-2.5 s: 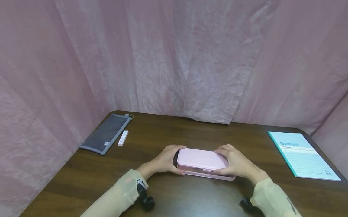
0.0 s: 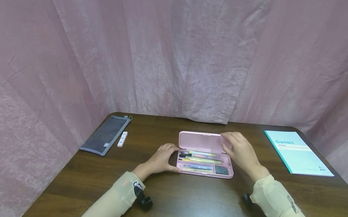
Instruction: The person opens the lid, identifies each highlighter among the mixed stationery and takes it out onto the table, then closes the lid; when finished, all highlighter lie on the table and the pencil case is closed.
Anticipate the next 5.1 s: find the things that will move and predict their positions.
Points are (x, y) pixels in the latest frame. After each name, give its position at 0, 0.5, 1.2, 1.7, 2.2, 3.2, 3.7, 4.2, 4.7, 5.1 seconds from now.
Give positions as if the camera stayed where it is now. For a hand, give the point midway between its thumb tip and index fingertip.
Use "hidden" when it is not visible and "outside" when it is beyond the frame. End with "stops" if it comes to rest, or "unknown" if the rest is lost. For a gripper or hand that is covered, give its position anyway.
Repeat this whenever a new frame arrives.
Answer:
right hand: (220, 139) (218, 136) (214, 137) (211, 140) (211, 142) (217, 136) (221, 137) (223, 146) (222, 157) (218, 162)

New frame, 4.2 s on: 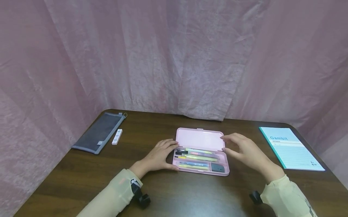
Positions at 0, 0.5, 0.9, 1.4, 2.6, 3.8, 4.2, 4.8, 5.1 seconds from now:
yellow-green highlighter: (202, 158) (202, 158) (202, 158) (202, 158) (204, 155) (233, 150) (241, 153) (245, 158) (246, 158)
right hand: (220, 144) (219, 154) (214, 159) (212, 161) (214, 158) (242, 153) (250, 157) (255, 162) (256, 163)

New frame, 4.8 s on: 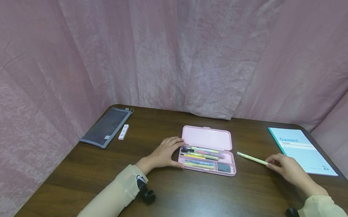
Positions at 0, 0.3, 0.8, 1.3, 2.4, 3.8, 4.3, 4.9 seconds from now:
pink-purple highlighter: (209, 154) (209, 154) (209, 154) (209, 154) (209, 154) (209, 154) (212, 152) (217, 148)
right hand: (263, 163) (264, 165) (264, 165) (264, 155) (226, 151) (218, 157) (221, 154) (227, 150)

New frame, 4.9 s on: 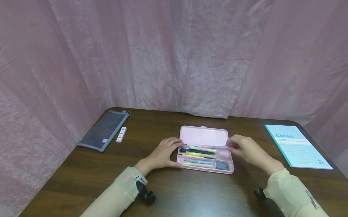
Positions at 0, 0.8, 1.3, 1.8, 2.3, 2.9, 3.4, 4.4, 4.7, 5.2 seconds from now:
pink-purple highlighter: (215, 147) (228, 146) (238, 148) (247, 154) (250, 158) (250, 161) (250, 161) (255, 166) stops
right hand: (225, 148) (239, 148) (248, 151) (258, 156) (262, 161) (261, 165) (260, 166) (244, 145) (233, 143) (219, 148)

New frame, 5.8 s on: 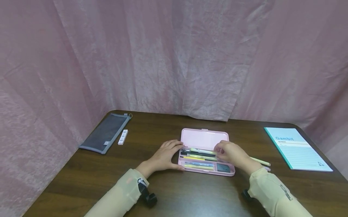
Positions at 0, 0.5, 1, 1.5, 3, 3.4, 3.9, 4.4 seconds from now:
pale mint-green highlighter: (203, 151) (203, 152) (204, 152) (207, 153) (245, 152) (253, 156) (253, 163) (253, 165)
right hand: (213, 154) (213, 155) (214, 156) (217, 155) (258, 155) (265, 160) (265, 166) (264, 170)

